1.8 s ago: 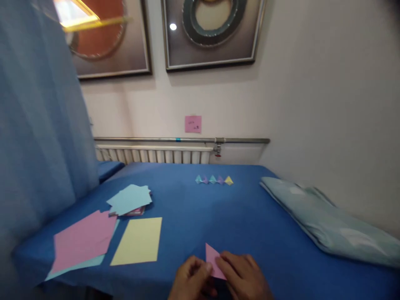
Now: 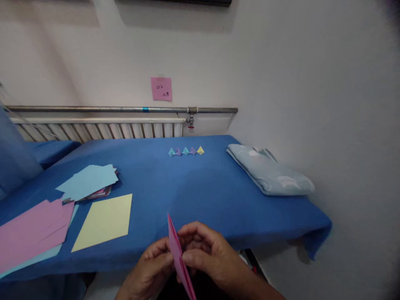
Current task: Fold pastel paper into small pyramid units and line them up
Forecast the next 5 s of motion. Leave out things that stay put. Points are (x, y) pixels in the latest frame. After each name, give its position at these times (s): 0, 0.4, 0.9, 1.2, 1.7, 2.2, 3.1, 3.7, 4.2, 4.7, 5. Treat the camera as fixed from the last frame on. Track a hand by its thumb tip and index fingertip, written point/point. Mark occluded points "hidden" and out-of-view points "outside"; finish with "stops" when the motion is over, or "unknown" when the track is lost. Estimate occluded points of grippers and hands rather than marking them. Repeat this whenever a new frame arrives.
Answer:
pink origami paper: (179, 257) (180, 257) (181, 257) (186, 252) (193, 251) (192, 248) (198, 246) (189, 227) (188, 230) (183, 227) (180, 230)
left hand: (177, 254)/(185, 252) (179, 257)/(189, 256) (179, 256)/(183, 260) (177, 251)/(180, 258) (185, 245)/(186, 253) (185, 240)/(186, 241) (187, 241)/(186, 236) (182, 229)/(181, 212) (178, 230)/(182, 212) (180, 227)/(181, 213) (178, 227)/(180, 216)
right hand: (181, 257)/(178, 238) (180, 246)/(177, 229) (181, 241)/(177, 227) (193, 243)/(186, 216) (192, 251)/(186, 240) (191, 243)/(188, 238) (191, 244)/(190, 243) (192, 226)/(185, 225) (193, 226)/(185, 223) (193, 229)/(183, 225) (193, 231)/(182, 226)

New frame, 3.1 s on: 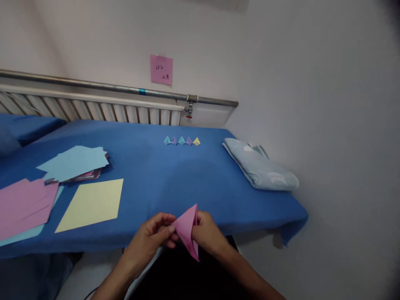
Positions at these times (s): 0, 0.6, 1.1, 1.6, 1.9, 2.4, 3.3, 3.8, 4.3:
pink origami paper: (188, 230) (180, 213) (179, 215) (175, 212) (172, 215) (174, 219) (175, 223) stops
left hand: (177, 224)/(177, 220) (173, 214)/(174, 198) (169, 214)/(174, 198) (172, 211)/(174, 199) (170, 211)/(172, 202) (169, 211)/(172, 202) (172, 220)/(176, 201) (168, 212)/(173, 200) (172, 215)/(167, 201)
right hand: (181, 228)/(180, 227) (183, 211)/(177, 210) (184, 212)/(177, 208) (184, 214)/(175, 210) (184, 216)/(174, 210) (180, 214)/(173, 200) (185, 214)/(172, 207) (187, 217)/(172, 215) (186, 221)/(177, 204)

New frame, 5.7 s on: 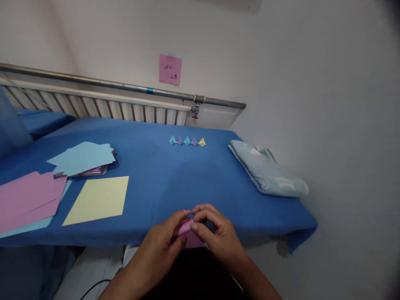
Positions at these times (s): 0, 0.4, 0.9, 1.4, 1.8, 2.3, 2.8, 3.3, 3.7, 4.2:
left hand: (183, 236)/(193, 212) (183, 236)/(192, 211) (184, 234)/(192, 211) (182, 232)/(191, 212) (186, 227)/(186, 225) (181, 224)/(181, 225) (180, 222)/(178, 222) (174, 221)/(174, 219) (171, 221)/(171, 221) (170, 221)/(169, 225)
right hand: (194, 223)/(194, 227) (194, 226)/(191, 222) (194, 227)/(189, 224) (193, 224)/(188, 222) (192, 221)/(190, 221) (192, 219)/(188, 220) (194, 216)/(189, 217) (196, 216)/(191, 217) stops

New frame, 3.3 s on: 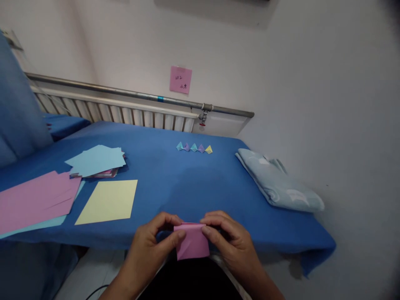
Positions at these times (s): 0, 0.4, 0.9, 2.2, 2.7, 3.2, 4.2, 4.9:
pink origami paper: (192, 241) (193, 240) (192, 239) (186, 247) (183, 244) (182, 244) (186, 245) (186, 250)
left hand: (182, 229)/(181, 226) (180, 228)/(179, 228) (178, 228)/(177, 232) (173, 240)/(177, 238) (172, 239)/(176, 241) (176, 240)/(179, 242) (172, 236)/(182, 236) (179, 238)/(183, 237)
right hand: (205, 225)/(200, 226) (206, 225)/(201, 225) (206, 224)/(201, 227) (203, 248)/(197, 254) (202, 242)/(195, 256) (196, 241)/(191, 246) (192, 239)/(195, 254) (196, 235)/(191, 245)

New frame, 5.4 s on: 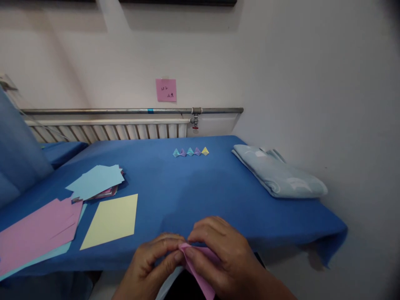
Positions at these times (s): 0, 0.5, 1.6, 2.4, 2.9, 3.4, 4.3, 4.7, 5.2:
pink origami paper: (196, 267) (193, 271) (173, 238) (180, 247) (188, 247) (185, 257) (184, 232) (181, 228) (182, 220)
left hand: (181, 253)/(193, 243) (178, 247)/(183, 244) (166, 228)/(169, 218) (166, 237)/(166, 232) (172, 234)/(173, 228) (176, 243)/(184, 229) (183, 225)/(182, 224) (161, 215)/(159, 207) (167, 242)/(174, 222)
right hand: (190, 245)/(188, 250) (191, 246)/(191, 258) (194, 251)/(188, 224) (207, 232)/(199, 234) (204, 223)/(204, 214) (202, 230)/(199, 218) (208, 235)/(195, 224) (199, 237)/(188, 232) (203, 222)/(193, 209)

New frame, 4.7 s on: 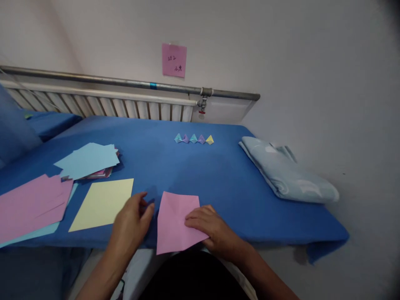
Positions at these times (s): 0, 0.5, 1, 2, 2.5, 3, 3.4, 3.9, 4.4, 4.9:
pink origami paper: (178, 222) (180, 213) (180, 205) (181, 204) (181, 205) (180, 207) (182, 207) (186, 216) (185, 211) (185, 208)
left hand: (157, 207)/(155, 197) (162, 233)/(170, 213) (164, 211)/(160, 214) (165, 217)/(172, 211) (173, 229)/(184, 218) (154, 238)/(168, 217) (161, 238)/(171, 223) (182, 237)/(183, 220) (181, 223)/(184, 221) (184, 220)/(185, 221)
right hand: (196, 232)/(185, 227) (201, 216)/(193, 202) (201, 207)/(196, 205) (200, 209)/(196, 209) (190, 235)/(183, 215) (202, 241)/(198, 219) (199, 217)/(197, 209) (202, 235)/(196, 219) (208, 224)/(203, 224) (210, 222)/(207, 224)

